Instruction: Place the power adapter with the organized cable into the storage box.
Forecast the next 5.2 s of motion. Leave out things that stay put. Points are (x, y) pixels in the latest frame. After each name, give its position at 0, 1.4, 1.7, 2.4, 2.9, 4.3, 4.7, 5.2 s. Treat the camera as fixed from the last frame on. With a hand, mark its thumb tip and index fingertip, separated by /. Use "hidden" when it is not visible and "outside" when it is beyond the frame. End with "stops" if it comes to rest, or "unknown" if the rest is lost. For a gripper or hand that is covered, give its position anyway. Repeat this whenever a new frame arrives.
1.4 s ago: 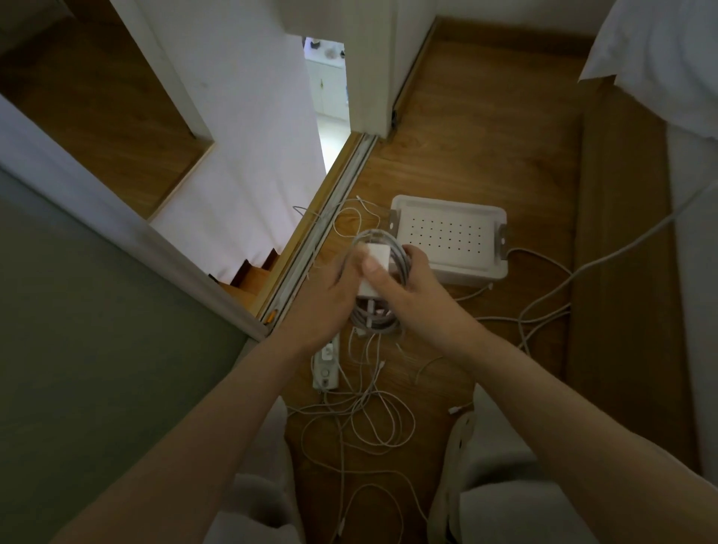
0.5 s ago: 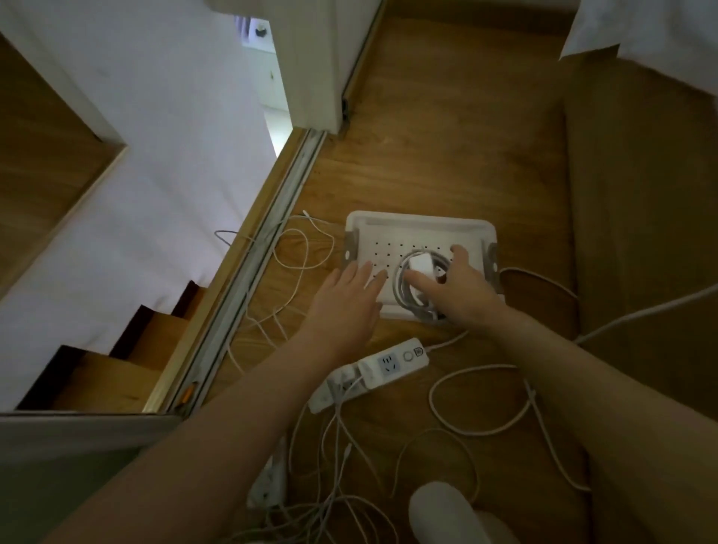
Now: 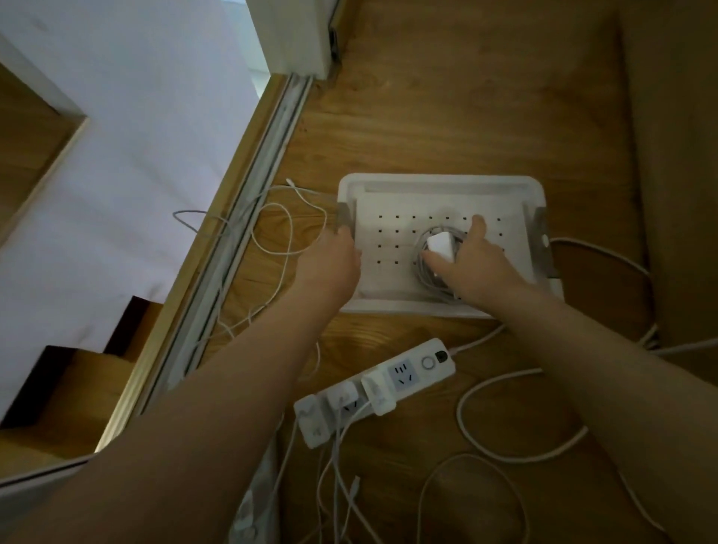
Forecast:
white power adapter with coiled gray cable: (441, 256) (436, 296) (435, 302) (437, 302) (484, 308) (436, 275) (502, 273) (401, 277)
white plastic storage box: (445, 249) (435, 275) (428, 274) (461, 272) stops
white perforated box lid: (443, 242) (443, 242) (443, 242) (443, 242) (452, 269) (303, 227) (397, 192) (360, 189)
left hand: (357, 245)/(343, 231) (442, 276)/(426, 263) (439, 280)/(422, 261) (445, 280)/(430, 262) (464, 310)/(457, 291) (325, 260)/(316, 253) (415, 235)/(411, 220) (370, 230)/(355, 207)
right hand: (424, 249)/(478, 211) (423, 335)/(453, 254) (516, 244)/(526, 224) (450, 288)/(452, 296) (494, 296)/(492, 300) (424, 264)/(438, 265) (496, 262)/(503, 263) (395, 268)/(424, 266)

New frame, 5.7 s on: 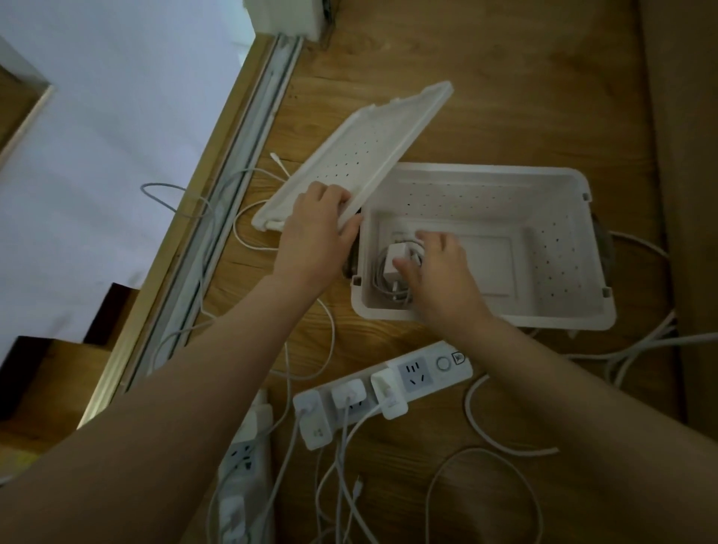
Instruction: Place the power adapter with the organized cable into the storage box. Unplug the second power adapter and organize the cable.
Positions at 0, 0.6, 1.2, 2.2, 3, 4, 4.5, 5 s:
white power adapter with coiled gray cable: (398, 267) (515, 236) stops
white plastic storage box: (482, 247) (556, 220) (550, 223) (545, 228) stops
white perforated box lid: (353, 157) (365, 160) (365, 200) (348, 244) stops
white power adapter with white cable: (313, 418) (313, 418) (313, 418) hidden hidden (280, 496) hidden hidden
white power strip with button: (386, 388) (386, 388) (386, 388) (402, 381) (407, 389) outside stops
left hand: (359, 209)/(348, 197) (380, 215)/(374, 202) (384, 296)/(388, 270) (360, 391)/(369, 378) (374, 394)/(370, 384) (210, 416)/(333, 458) unknown
right hand: (396, 256)/(414, 233) (480, 272)/(458, 237) (466, 269)/(444, 247) (370, 390)/(375, 367) (378, 398)/(381, 387) (357, 466)/(199, 385) unknown

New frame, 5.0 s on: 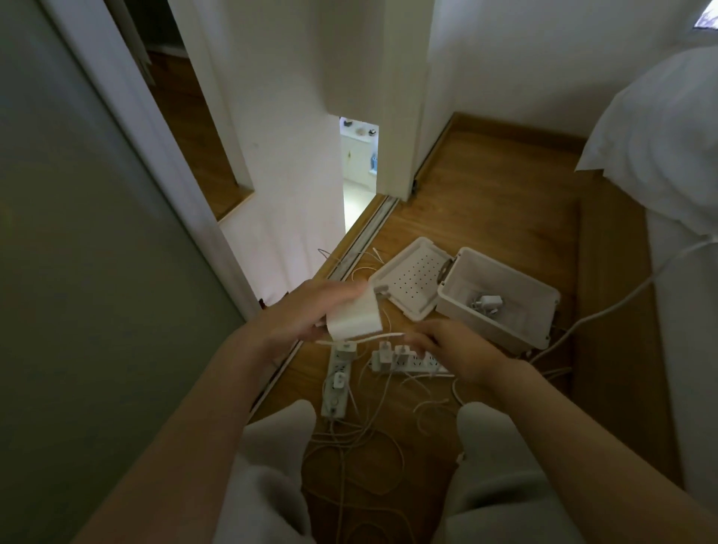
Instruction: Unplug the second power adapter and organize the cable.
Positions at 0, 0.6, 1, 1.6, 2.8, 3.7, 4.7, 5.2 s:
white power adapter with white cable: (353, 313) (349, 326) (344, 313) (355, 271) (362, 290) (377, 286) (343, 318) (351, 274)
left hand: (363, 282)/(364, 292) (362, 321)/(344, 307) (352, 302)/(334, 296) (348, 254)/(366, 267) (353, 266)/(337, 274) (376, 259)/(398, 274) (358, 302)/(338, 298) (336, 251)/(359, 268)
right hand: (400, 333)/(415, 356) (419, 291)/(414, 318) (415, 287)/(407, 309) (365, 345)/(355, 351) (375, 338)/(363, 311) (382, 319)/(382, 314) (372, 318)/(365, 326) (350, 349)/(335, 345)

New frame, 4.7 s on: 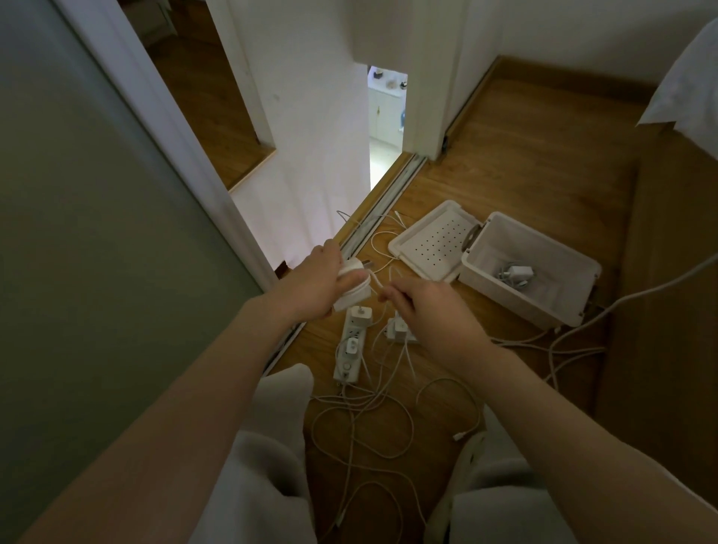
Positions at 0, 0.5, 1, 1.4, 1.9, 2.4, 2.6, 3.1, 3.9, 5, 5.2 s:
white power adapter with white cable: (352, 284) (362, 236) (361, 245) (351, 286) (364, 262) (366, 295) (373, 312) (384, 322) (403, 255) (397, 275) (406, 283)
left hand: (368, 267)/(347, 262) (344, 209)/(369, 229) (357, 200)/(380, 232) (373, 253)/(361, 261) (360, 228)/(352, 233) (377, 264)/(365, 282) (363, 274)/(365, 290) (385, 290)/(378, 294) (416, 247)/(427, 249) (414, 275)/(399, 274) (423, 287)/(405, 281)
right hand: (381, 285)/(374, 293) (355, 317)/(340, 312) (391, 289)/(387, 305) (423, 256)/(414, 273) (373, 292)/(358, 291) (387, 291)/(374, 262) (373, 300)/(375, 264) (394, 312)/(378, 280) (424, 263)/(414, 270) (459, 285)/(443, 273) (461, 263)/(464, 250)

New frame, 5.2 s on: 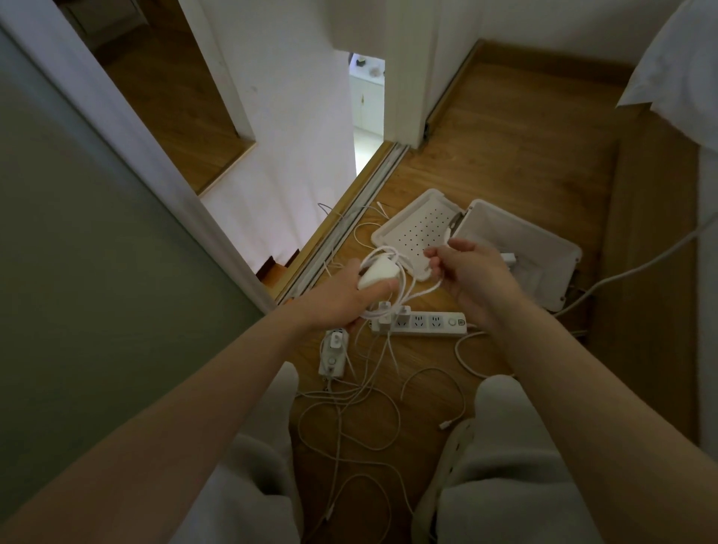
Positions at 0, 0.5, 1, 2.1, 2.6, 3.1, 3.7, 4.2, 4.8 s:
white power adapter with white cable: (380, 276) (371, 251) (386, 265) (368, 263) (384, 248) (407, 267) (394, 265) (386, 266) (382, 241)
left hand: (396, 280)/(380, 273) (386, 244)/(386, 252) (386, 242)/(399, 268) (372, 250)/(358, 265) (375, 225)/(401, 241) (402, 253)/(409, 266) (396, 252)/(392, 265) (404, 262)/(389, 259) (374, 219)/(387, 228)
right hand: (435, 253)/(439, 239) (407, 279)/(394, 275) (416, 263)/(417, 243) (448, 231)/(421, 234) (440, 280)/(429, 279) (413, 280)/(408, 271) (394, 281)/(399, 279) (431, 240)/(416, 239) (449, 275)/(432, 272)

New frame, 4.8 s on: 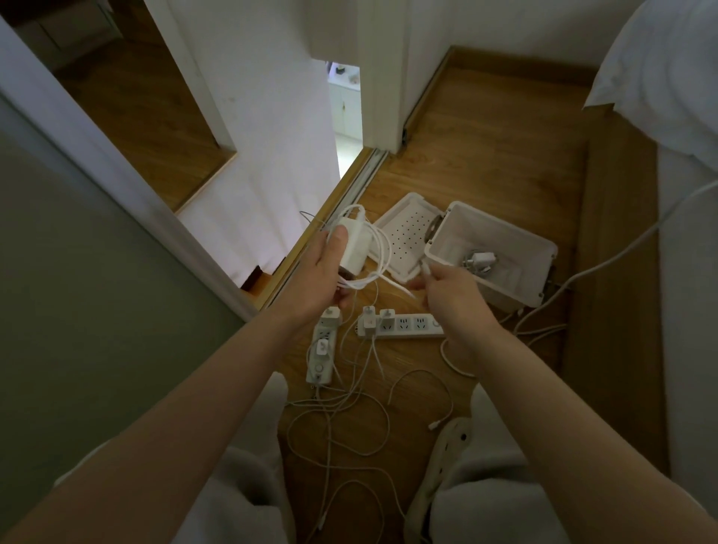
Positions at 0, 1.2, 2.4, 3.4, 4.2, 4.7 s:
white power adapter with white cable: (356, 247) (365, 268) (362, 262) (371, 255) (369, 277) (365, 324)
left hand: (345, 226)/(360, 235) (370, 259)/(368, 254) (375, 256)/(368, 243) (370, 243)/(379, 231) (366, 263)/(369, 272) (375, 311)/(374, 309)
right hand: (422, 277)/(406, 276) (365, 275)/(373, 268) (418, 240)/(407, 238) (396, 267)/(379, 257) (370, 269)/(375, 268) (380, 317)/(380, 311)

